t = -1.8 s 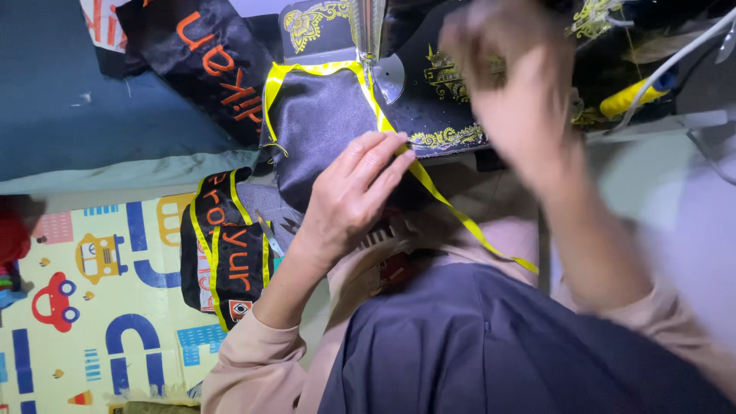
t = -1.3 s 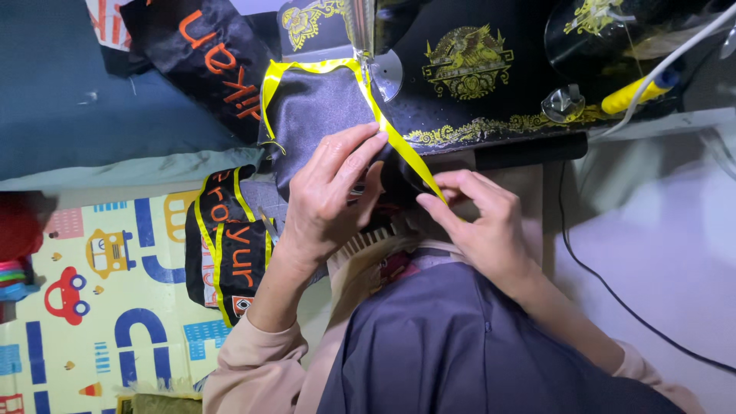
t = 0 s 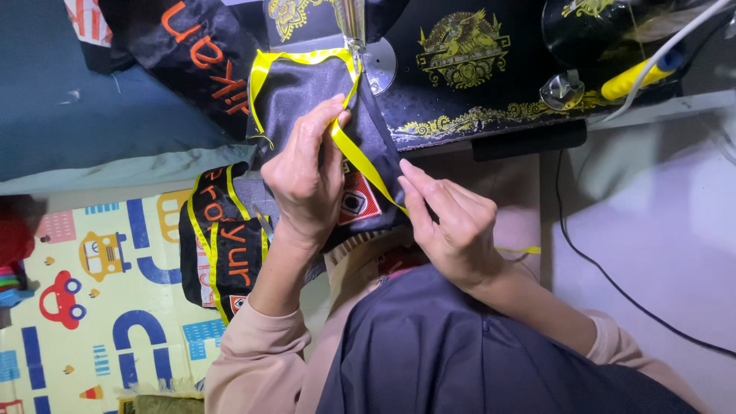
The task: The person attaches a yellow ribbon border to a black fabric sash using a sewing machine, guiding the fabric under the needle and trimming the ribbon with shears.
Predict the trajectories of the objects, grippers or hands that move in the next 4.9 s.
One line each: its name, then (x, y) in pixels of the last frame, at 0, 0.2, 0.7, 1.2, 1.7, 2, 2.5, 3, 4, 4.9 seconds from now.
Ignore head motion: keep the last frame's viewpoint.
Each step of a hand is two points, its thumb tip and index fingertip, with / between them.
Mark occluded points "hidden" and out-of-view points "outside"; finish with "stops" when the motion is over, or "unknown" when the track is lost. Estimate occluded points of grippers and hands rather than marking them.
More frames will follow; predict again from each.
black satin sash: (313, 113) (315, 111) (319, 110) (319, 114) (318, 112) (318, 113) (312, 97) (305, 91) (297, 58) (305, 95)
yellow ribbon: (359, 159) (361, 157) (385, 157) (391, 139) (390, 134) (385, 129) (377, 125) (372, 118) (367, 108) (387, 158)
left hand: (343, 118)/(345, 109) (351, 118)/(355, 109) (379, 140)/(385, 131) (394, 166)/(401, 149) (395, 171)/(402, 155) (392, 177)/(402, 156) (359, 129)/(365, 107) (352, 125)/(363, 101) (337, 88)/(349, 60) (371, 154)/(384, 131)
right hand: (406, 179)/(398, 167) (415, 186)/(402, 168) (415, 192)/(404, 178) (417, 194)/(406, 184) (416, 192)/(405, 181) (411, 155)/(389, 132) (404, 145)/(377, 131) (399, 146)/(373, 132) (386, 121)/(361, 99) (399, 247)/(409, 231)

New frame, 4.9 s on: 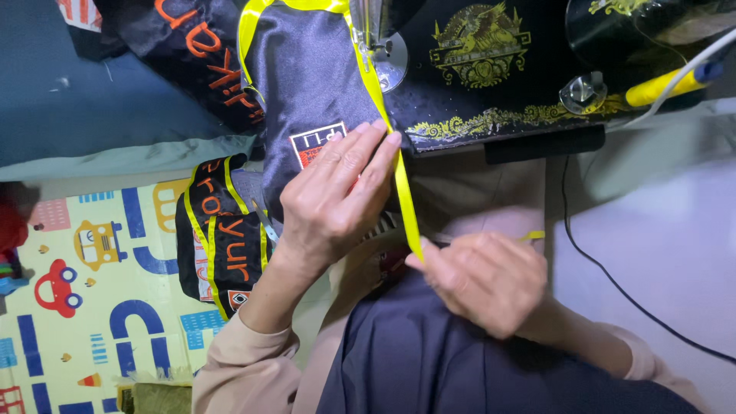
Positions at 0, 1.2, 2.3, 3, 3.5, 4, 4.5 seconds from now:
black satin sash: (313, 98) (319, 105) (317, 95) (321, 99) (318, 125) (318, 138) (318, 141)
yellow ribbon: (399, 167) (384, 153) (375, 120) (380, 129) (378, 144) (378, 148) (377, 150)
left hand: (381, 162)/(396, 138) (391, 184)/(387, 178) (420, 150)/(421, 135) (409, 154)/(419, 140) (411, 159)/(416, 151) (413, 157)/(415, 158) (403, 158)/(416, 158)
right hand: (409, 261)/(420, 245) (446, 170)/(434, 178) (450, 153)/(444, 162) (467, 128)/(466, 116) (465, 148)/(463, 127) stops

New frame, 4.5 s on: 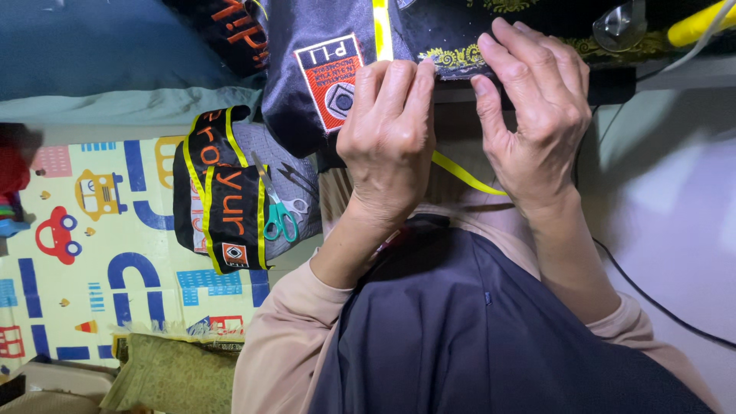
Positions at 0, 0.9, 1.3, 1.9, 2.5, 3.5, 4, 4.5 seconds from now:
black satin sash: (320, 44) (298, 99) (295, 79) (297, 74) (303, 14) outside (341, 1) outside
yellow ribbon: (384, 52) (400, 168) (398, 165) (402, 165) (396, 123) (410, 88) (421, 104) (402, 64)
small white scissors: (292, 207) (292, 207) hidden hidden (477, 188) (551, 84) (630, 12) (617, 0)
left hand: (412, 63)/(426, 66) (377, 100)/(389, 78) (380, 89)/(392, 71) (379, 94)/(395, 72) (383, 79)/(392, 57) (491, 160)/(471, 160) (427, 114)/(435, 106) (544, 48)/outside
right hand: (481, 69)/(481, 41) (330, 155)/(324, 145) (345, 142)/(344, 135) (340, 204)/(348, 189) (449, 188)/(486, 176) (547, 71)/(578, 85) (621, 18)/(657, 34) (597, 16)/(654, 4)

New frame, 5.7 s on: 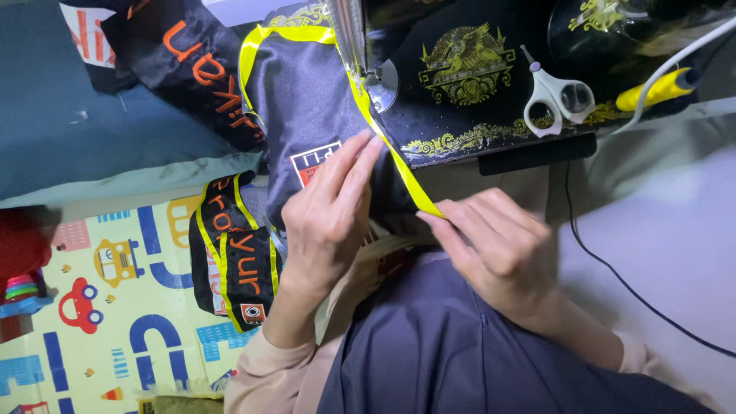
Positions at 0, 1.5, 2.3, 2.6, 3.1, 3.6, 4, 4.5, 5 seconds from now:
black satin sash: (313, 121) (317, 127) (321, 122) (320, 120) (311, 116) (306, 105) (314, 102) (314, 92) (309, 90)
yellow ribbon: (400, 167) (389, 174) (389, 162) (388, 160) (381, 150) (378, 142) (380, 141) (380, 140) (374, 125)
left hand: (360, 173)/(380, 142) (382, 194)/(393, 167) (397, 203)/(408, 188) (395, 203)/(407, 188) (380, 199)/(391, 176) (355, 161)/(364, 129) (355, 158)/(363, 121) (372, 150)/(384, 124) (357, 143)/(375, 129)
right hand: (423, 212)/(436, 216) (406, 205)/(399, 192) (417, 219)/(406, 205) (413, 213)/(404, 203) (406, 180)/(385, 163) (401, 171)/(388, 160) (402, 174)/(390, 158) (402, 166)/(385, 160) (400, 127)/(376, 84)

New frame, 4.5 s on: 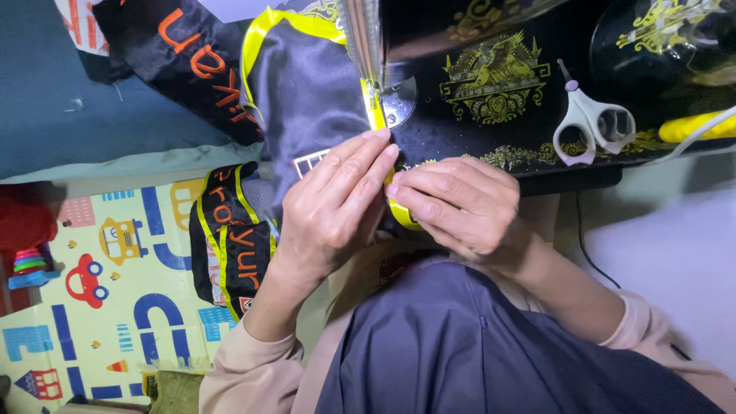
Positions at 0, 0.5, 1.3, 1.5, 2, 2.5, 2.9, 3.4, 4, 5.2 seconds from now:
yellow ribbon: (389, 173) (383, 152) (381, 150) (375, 149) (378, 161) (378, 160) (377, 160) (387, 166) (397, 189) (390, 201)
left hand: (380, 183)/(394, 153) (363, 176)/(384, 156) (370, 155)/(384, 131) (361, 158)/(376, 136) (375, 166)/(383, 141) (371, 168)/(384, 139) (367, 152)/(379, 126) (373, 185)/(384, 170) (385, 219)/(409, 188) (385, 224)/(388, 202)
right hand: (412, 203)/(394, 193) (412, 153)/(388, 105) (416, 150)/(389, 135) (415, 157)/(387, 137) (412, 161)/(383, 144) (415, 160)/(382, 147) (403, 145)/(381, 133) (402, 188)/(406, 173) (401, 285)/(429, 288) (414, 213)/(404, 199)

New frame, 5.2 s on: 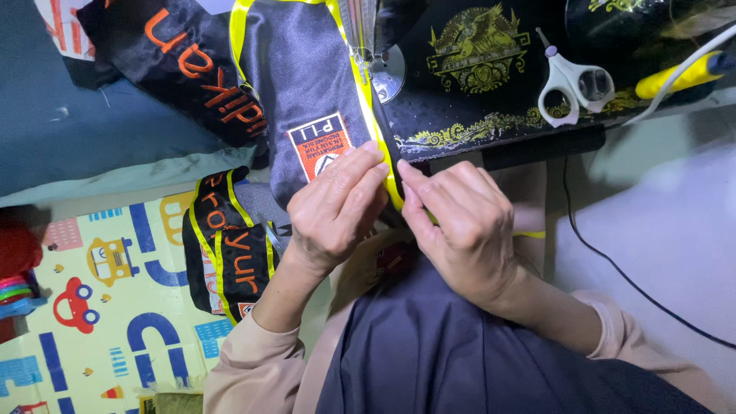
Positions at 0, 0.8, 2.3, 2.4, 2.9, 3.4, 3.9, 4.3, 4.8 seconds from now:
black satin sash: (313, 98) (319, 95) (302, 78) (302, 76) (297, 64) (291, 56) (303, 83) (307, 82) (317, 92)
yellow ribbon: (386, 167) (398, 156) (375, 139) (373, 138) (376, 132) (376, 129) (400, 134) (399, 140) (370, 159)
left hand: (383, 189)/(384, 167) (395, 190)/(404, 178) (372, 167)/(369, 138) (370, 163)/(369, 134) (354, 138)/(366, 104) (344, 136)/(360, 95) (362, 173)/(367, 141) (367, 169)/(364, 130) (358, 163)/(366, 135)
right hand: (410, 179)/(400, 164) (421, 204)/(407, 192) (396, 160)/(374, 139) (395, 157)/(374, 136) (391, 133)/(370, 109) (388, 124)/(369, 103) (411, 152)/(424, 149) (412, 160)/(428, 178) (399, 164)/(422, 154)

